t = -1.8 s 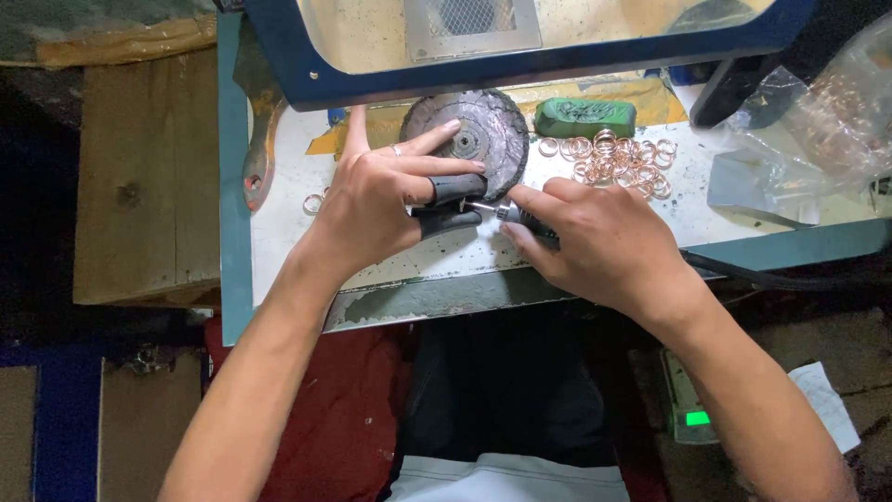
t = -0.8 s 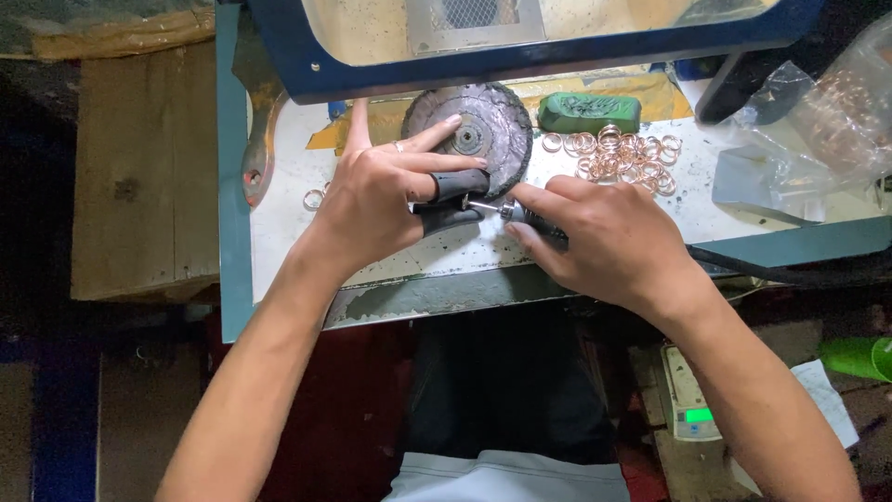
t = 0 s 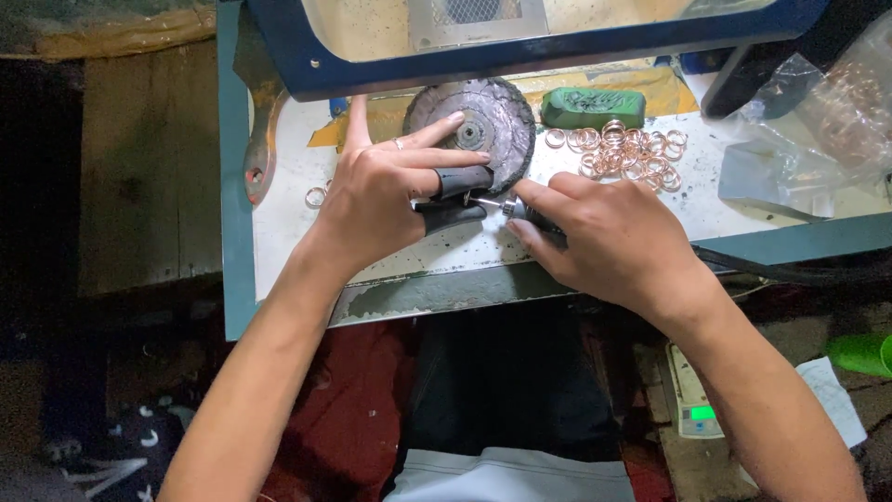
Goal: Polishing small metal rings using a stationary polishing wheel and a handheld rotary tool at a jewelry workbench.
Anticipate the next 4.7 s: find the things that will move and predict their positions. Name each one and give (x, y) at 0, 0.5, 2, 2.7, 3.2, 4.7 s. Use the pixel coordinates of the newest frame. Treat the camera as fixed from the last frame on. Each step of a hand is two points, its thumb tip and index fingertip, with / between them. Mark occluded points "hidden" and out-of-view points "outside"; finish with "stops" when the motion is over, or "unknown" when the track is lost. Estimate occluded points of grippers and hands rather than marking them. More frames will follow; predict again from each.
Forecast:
handheld rotary tool: (530, 213) (530, 214) (532, 215) (599, 224) (630, 215) (677, 192)
left hand: (443, 193)/(467, 202) (431, 193)/(445, 219) (432, 193)/(453, 214) (424, 189)/(426, 230) (423, 177)/(410, 233) (377, 238)/(381, 247)
right hand: (516, 228)/(520, 191) (514, 228)/(521, 188) (516, 226)/(523, 188) (580, 238)/(589, 179) (623, 231)/(630, 165) (645, 197)/(671, 161)

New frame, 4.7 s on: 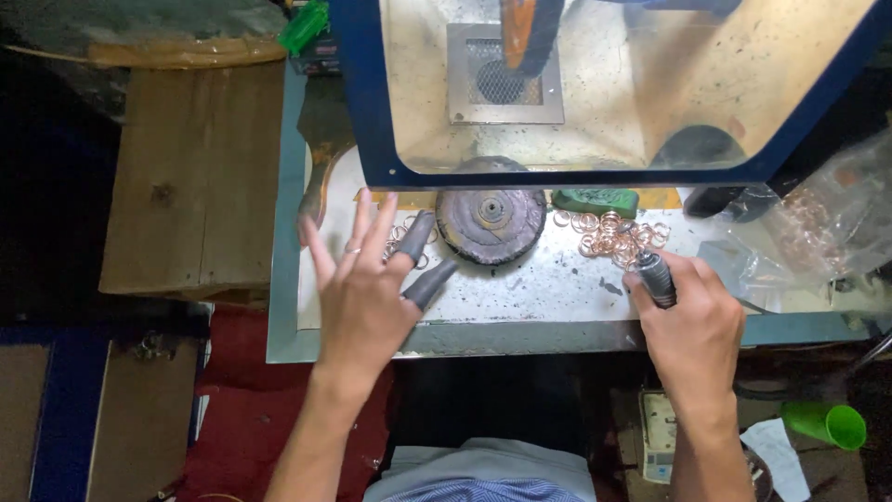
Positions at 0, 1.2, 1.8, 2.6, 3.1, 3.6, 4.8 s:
handheld rotary tool: (656, 278) (606, 286) (513, 251) (653, 245) (651, 247) (554, 283) (546, 279)
small rose-gold ring: hidden (578, 270) (490, 236) (491, 260) stops
left hand: (408, 287)/(411, 296) (484, 295)/(468, 247) (507, 261)/(474, 278) (471, 267)/(477, 271) (465, 266)/(475, 266) (476, 261)/(479, 264) (451, 256)/(479, 267)
right hand: (630, 277)/(654, 252) (580, 289)/(600, 272) (503, 257)/(511, 249) (641, 237)/(659, 225) (637, 240)/(656, 223) (543, 295)/(544, 265) (538, 286)/(530, 261)

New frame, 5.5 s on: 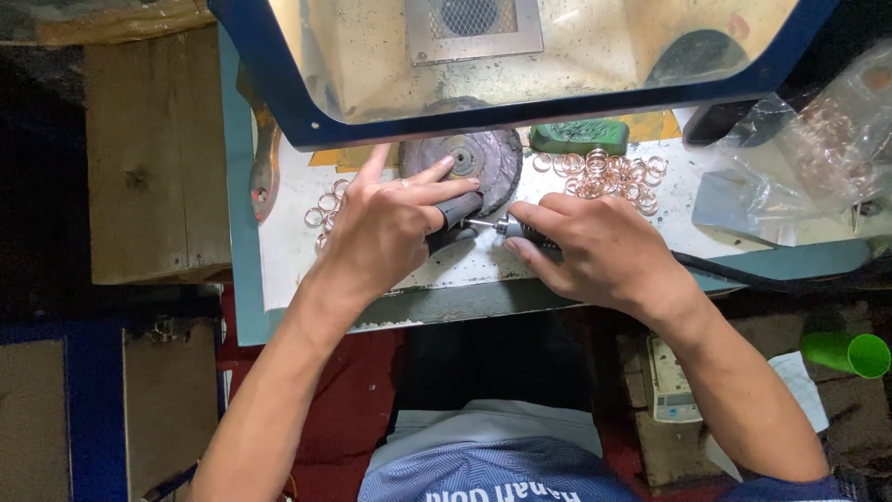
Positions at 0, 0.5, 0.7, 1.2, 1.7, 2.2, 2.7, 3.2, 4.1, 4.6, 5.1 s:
handheld rotary tool: (525, 231) (524, 230) (523, 230) (523, 230) (524, 229) (525, 229) (525, 229) (523, 229) (564, 242) (570, 237) (574, 236)
left hand: (420, 214)/(452, 225) (412, 218)/(447, 232) (410, 218)/(447, 230) (412, 213)/(445, 229) (427, 216)/(449, 229) (420, 216)/(447, 231) (448, 225)/(452, 225) (454, 228)/(456, 222) (380, 248)/(337, 204) (409, 258)/(353, 227) (378, 244)/(369, 199)
right hand: (518, 242)/(505, 210) (516, 239)/(509, 210) (516, 239)/(509, 210) (514, 239)/(501, 212) (518, 237)/(504, 211) (515, 237)/(503, 209) (516, 238)/(502, 212) (514, 237)/(503, 211) (547, 252)/(550, 214) (552, 244)/(557, 209) (554, 248)/(558, 207)

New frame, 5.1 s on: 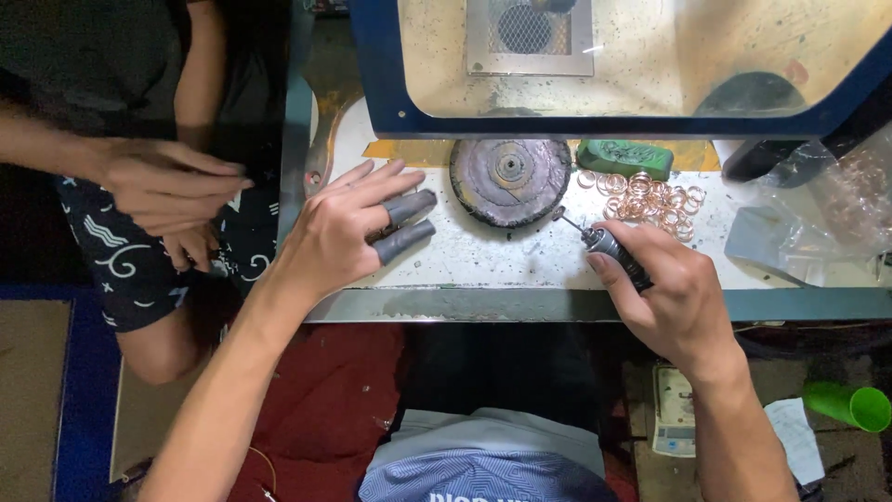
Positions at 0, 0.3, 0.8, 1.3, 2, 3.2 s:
handful of rose-gold rings: (389, 202) (389, 202) (372, 218) hidden hidden (319, 185)
left hand: (425, 238)/(422, 194) (405, 251)/(402, 212) (424, 226)/(393, 194) (398, 214)/(390, 193) (376, 208)/(381, 208) (316, 139)/(322, 160)

